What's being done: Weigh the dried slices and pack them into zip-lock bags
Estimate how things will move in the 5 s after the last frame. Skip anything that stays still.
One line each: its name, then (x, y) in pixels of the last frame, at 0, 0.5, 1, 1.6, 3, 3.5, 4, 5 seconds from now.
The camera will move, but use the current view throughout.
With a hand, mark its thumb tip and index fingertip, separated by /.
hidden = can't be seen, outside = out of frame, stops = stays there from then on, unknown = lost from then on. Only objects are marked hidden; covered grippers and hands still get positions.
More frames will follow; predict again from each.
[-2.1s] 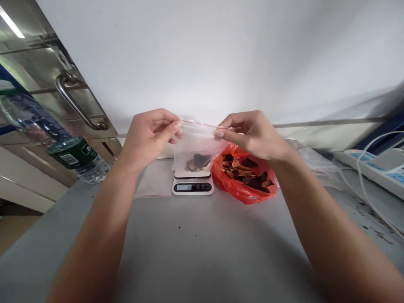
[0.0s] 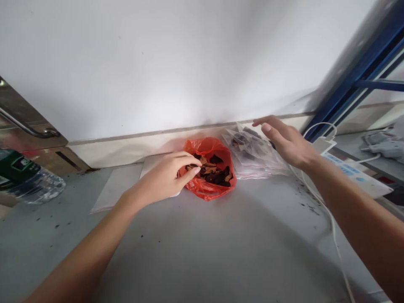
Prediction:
small bunch of dried brown slices: hidden hidden hidden (193, 162) (154, 171) stops
small dried slice: hidden hidden hidden hidden hidden hidden (184, 161) (166, 168)
left hand: (199, 168)/(202, 171) (131, 180)/(129, 183) (134, 179)/(135, 182) (139, 175)/(144, 173) (135, 176)/(141, 169) (138, 178)/(143, 171) (136, 177)/(142, 169) (132, 177)/(140, 168)
right hand: (255, 123)/(252, 131) (174, 167)/(187, 172) (197, 179)/(194, 172) (201, 170)/(197, 173) (189, 163)/(186, 168) (202, 173)/(199, 173) (192, 162)/(183, 165) (205, 177)/(201, 172)

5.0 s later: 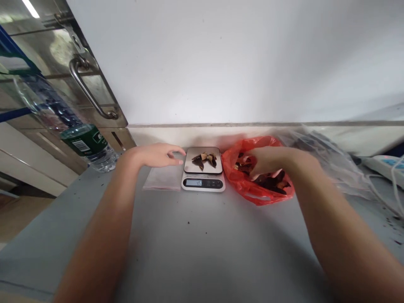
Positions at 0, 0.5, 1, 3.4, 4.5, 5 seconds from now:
dark dried slice: hidden (245, 156) (229, 158) hidden hidden hidden
long dark dried slice: hidden hidden hidden hidden (238, 154) (215, 151)
right hand: (255, 176)/(251, 170) (249, 166)/(245, 164) (244, 158)/(232, 156) (246, 172)/(250, 168) (252, 157)/(249, 162) (220, 155)/(213, 156)

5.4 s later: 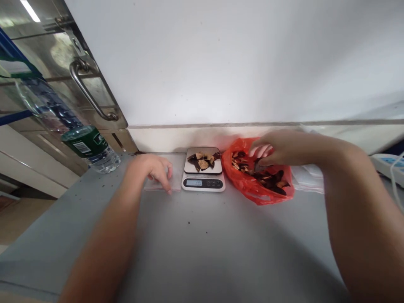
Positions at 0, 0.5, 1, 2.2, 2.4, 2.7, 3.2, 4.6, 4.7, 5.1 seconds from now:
clear zip-lock bag: (164, 177) (162, 168) (172, 160) (166, 168) (162, 170) (163, 175) (164, 176) (164, 171) (164, 171) (166, 175)
left hand: (171, 196)/(168, 183) (162, 177)/(159, 177) (189, 150)/(183, 147) (190, 168)/(182, 144) (182, 173)/(180, 148) (183, 176)/(181, 155) (185, 177)/(183, 156) (181, 166)/(178, 151) (183, 168)/(179, 151) (189, 175)/(187, 163)
right hand: (260, 158)/(258, 157) (238, 158)/(230, 159) (197, 155)/(189, 150) (211, 147)/(213, 144) (211, 162)/(209, 149) (203, 166)/(207, 161) (210, 163)/(210, 161) (202, 159)/(191, 157) (205, 159)/(195, 159) (211, 158)/(200, 162)

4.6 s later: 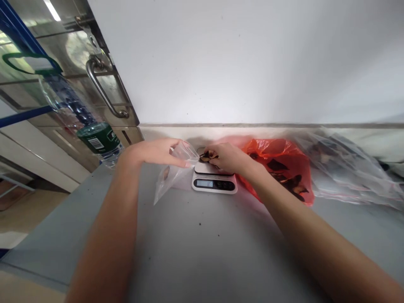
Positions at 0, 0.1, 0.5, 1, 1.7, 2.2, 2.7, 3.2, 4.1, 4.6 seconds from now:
clear zip-lock bag: (175, 169) (175, 170) (177, 174) (184, 174) (177, 165) (178, 167) (182, 169) (189, 167) (188, 167) (198, 166)
small bunch of dried brown slices: (209, 157) (210, 157) (212, 157) (206, 151) (167, 172) (171, 175) (176, 176) (186, 173) (186, 172) (207, 164)
left hand: (193, 166)/(188, 150) (195, 168)/(190, 150) (201, 175)/(197, 162) (211, 172)/(203, 158) (190, 159)/(184, 146) (195, 166)/(190, 150) (202, 169)/(195, 153) (207, 165)/(202, 151) (208, 167)/(202, 150) (211, 155)/(211, 138)
right hand: (213, 159)/(201, 157) (216, 159)/(205, 158) (222, 158)/(210, 162) (207, 156)/(191, 157) (197, 168)/(191, 156) (211, 161)/(206, 166) (213, 155)/(204, 158) (206, 147)/(200, 147) (208, 153)/(209, 155) (211, 154)/(214, 158)

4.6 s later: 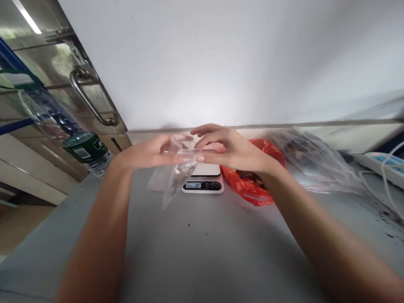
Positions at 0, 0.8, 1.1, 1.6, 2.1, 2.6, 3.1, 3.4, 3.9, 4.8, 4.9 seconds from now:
clear zip-lock bag: (182, 170) (209, 164) (211, 166) (211, 169) (210, 168) (203, 165) (206, 163) (205, 158) (237, 165) (318, 152) (318, 152)
small bunch of dried brown slices: (183, 168) (214, 179) (216, 182) (215, 186) (214, 183) (203, 180) (206, 178) (205, 170) (234, 184) (314, 146) (314, 146)
left hand: (193, 159)/(196, 143) (204, 145)/(199, 153) (210, 146)/(205, 155) (209, 147)/(206, 158) (209, 143)/(205, 155) (198, 141)/(192, 150) (189, 138)/(184, 147) (189, 139)/(184, 147) (236, 123)/(240, 125) (254, 181)/(253, 186) (252, 182)/(252, 188)
right hand: (192, 159)/(196, 162) (216, 149)/(219, 143) (219, 153)/(222, 152) (213, 151)/(220, 155) (213, 145)/(217, 154) (214, 147)/(216, 154) (229, 144)/(229, 150) (233, 146)/(234, 152) (251, 159)/(236, 164) (341, 137)/(324, 144) (321, 142)/(307, 147)

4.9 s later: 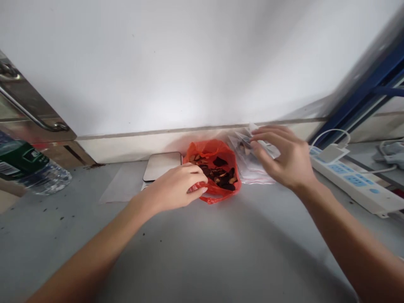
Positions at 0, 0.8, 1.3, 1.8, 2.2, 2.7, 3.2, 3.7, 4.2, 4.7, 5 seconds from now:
clear zip-lock bag: (124, 183) (121, 191) (122, 190) (118, 168) (156, 170) (159, 164) (164, 163) (159, 164) (161, 165) stops
left hand: (203, 184)/(205, 189) (129, 201)/(124, 191) (137, 200)/(124, 185) (131, 158)/(120, 149) (160, 159)/(152, 164) (151, 162)/(149, 172) (177, 182)/(174, 135) (170, 177)/(168, 147) (174, 177)/(171, 149) (172, 178)/(173, 150) (169, 176)/(172, 149)
right hand: (250, 143)/(244, 148) (155, 170)/(150, 175) (170, 165)/(167, 168) (159, 160)/(172, 170) (164, 165)/(165, 168) (174, 159)/(175, 160) (174, 165)/(164, 164) (208, 163)/(212, 162) (216, 180)/(207, 175) (220, 174)/(211, 172) (205, 181)/(199, 166)

